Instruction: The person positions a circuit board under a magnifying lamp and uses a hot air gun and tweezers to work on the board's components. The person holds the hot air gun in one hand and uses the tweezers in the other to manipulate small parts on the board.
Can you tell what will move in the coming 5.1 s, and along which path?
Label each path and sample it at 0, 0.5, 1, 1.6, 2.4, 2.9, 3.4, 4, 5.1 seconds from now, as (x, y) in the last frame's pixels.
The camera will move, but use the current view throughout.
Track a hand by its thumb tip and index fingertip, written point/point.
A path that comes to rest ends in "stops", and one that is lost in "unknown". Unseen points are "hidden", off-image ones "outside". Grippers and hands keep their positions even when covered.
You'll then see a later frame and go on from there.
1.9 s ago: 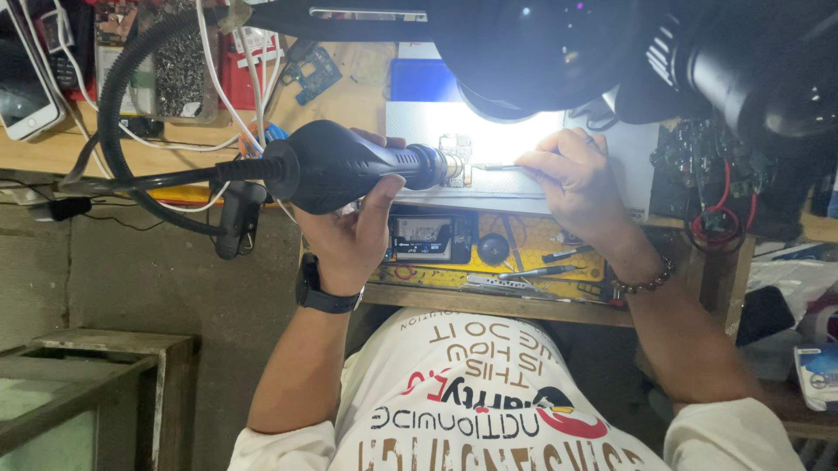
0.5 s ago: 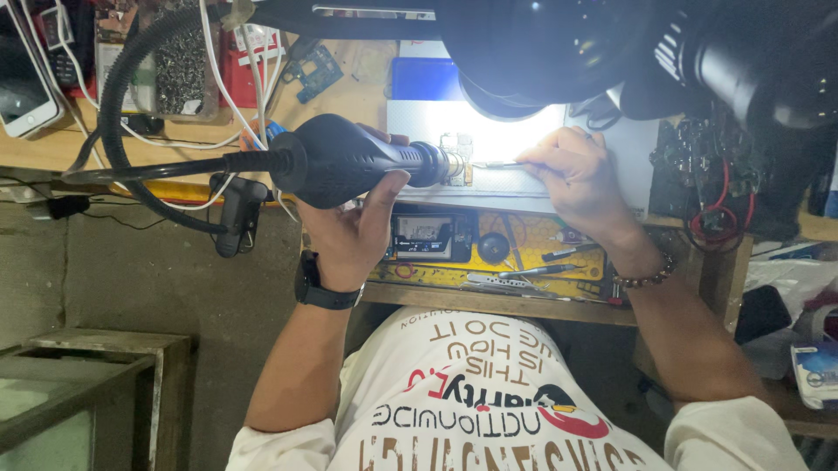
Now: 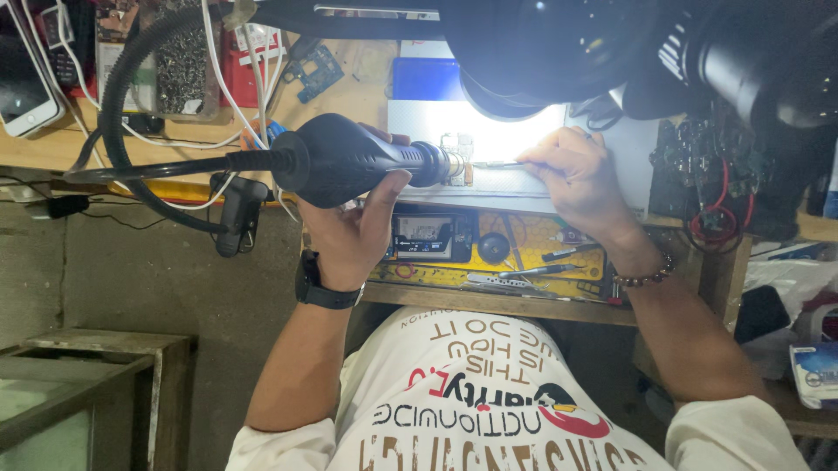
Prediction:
black hot air gun: (357, 161) (359, 160) (347, 172) (342, 168) (339, 167) (342, 170) (344, 171) (340, 163) (339, 162)
left hand: (409, 174)/(378, 148) (407, 170)/(379, 145) (397, 177)/(352, 146) (390, 177)/(347, 149) (386, 176)/(347, 146) (388, 178)/(340, 146) (391, 180)/(341, 146) (382, 172)/(330, 147) (385, 169)/(332, 146)
right hand: (526, 165)/(520, 162) (524, 165)/(520, 162) (532, 174)/(525, 162) (530, 187)/(521, 174) (528, 188)/(520, 176) (534, 188)/(521, 176) (528, 183)/(519, 174) stops

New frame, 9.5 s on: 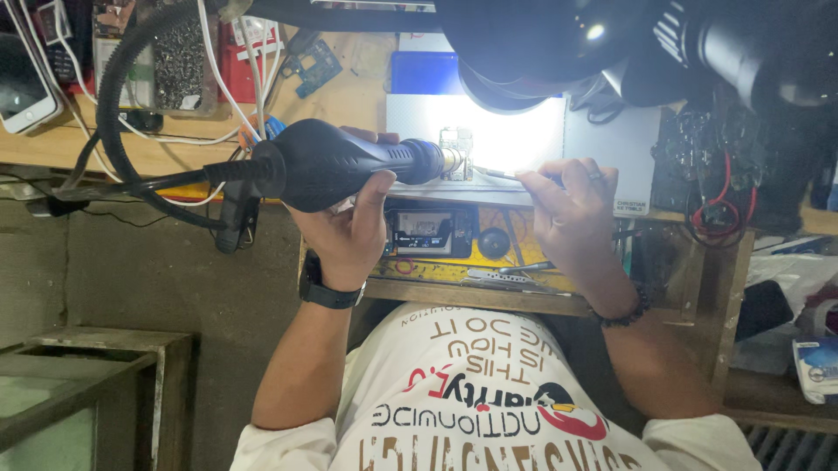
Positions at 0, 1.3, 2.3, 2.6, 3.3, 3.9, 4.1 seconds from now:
black hot air gun: (342, 164) (341, 165) (335, 162) (335, 146) (336, 154) (340, 165) (341, 166)
metal tweezers: (509, 177) (528, 176) (529, 178) (529, 180) (524, 181) (507, 187) (504, 187)
left hand: (390, 173)/(340, 143) (386, 174)/(329, 142) (380, 171)/(317, 141) (384, 155)/(323, 124) (385, 163)/(330, 136) (386, 176)/(330, 145) (388, 177)/(343, 148)
right hand: (534, 191)/(518, 176) (545, 191)/(541, 180) (547, 192)/(542, 181) (544, 193)/(542, 183) (539, 193)/(538, 183) (521, 198)/(518, 188) (517, 198)/(515, 189)

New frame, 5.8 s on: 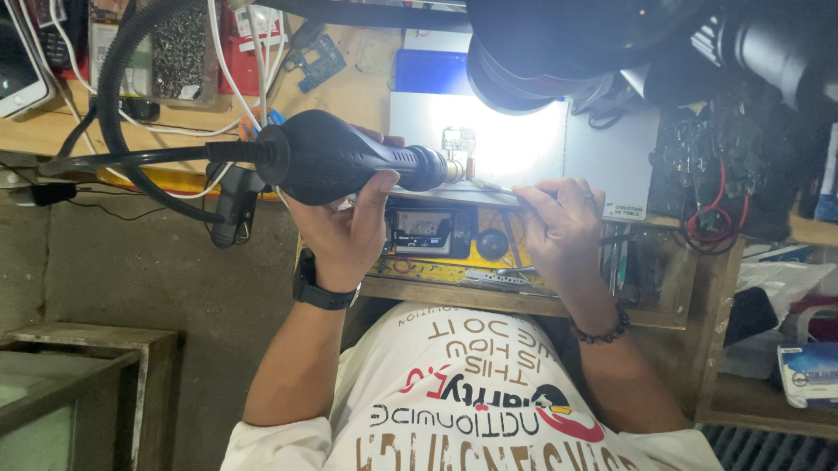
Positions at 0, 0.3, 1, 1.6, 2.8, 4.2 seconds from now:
black hot air gun: (346, 160) (346, 161) (339, 161) (341, 153) (341, 158) (377, 147)
metal tweezers: (504, 188) (505, 189) (510, 186) (511, 181) (501, 187) (574, 160)
left hand: (396, 173)/(345, 142) (396, 172)/(348, 144) (388, 171)/(338, 139) (391, 166)/(339, 135) (391, 169)/(340, 139) (419, 163)/(373, 125)
right hand: (528, 208)/(518, 193) (524, 205)/(517, 191) (534, 203)/(526, 191) (537, 202)/(527, 182) (523, 208)/(513, 189) (582, 175)/(583, 164)

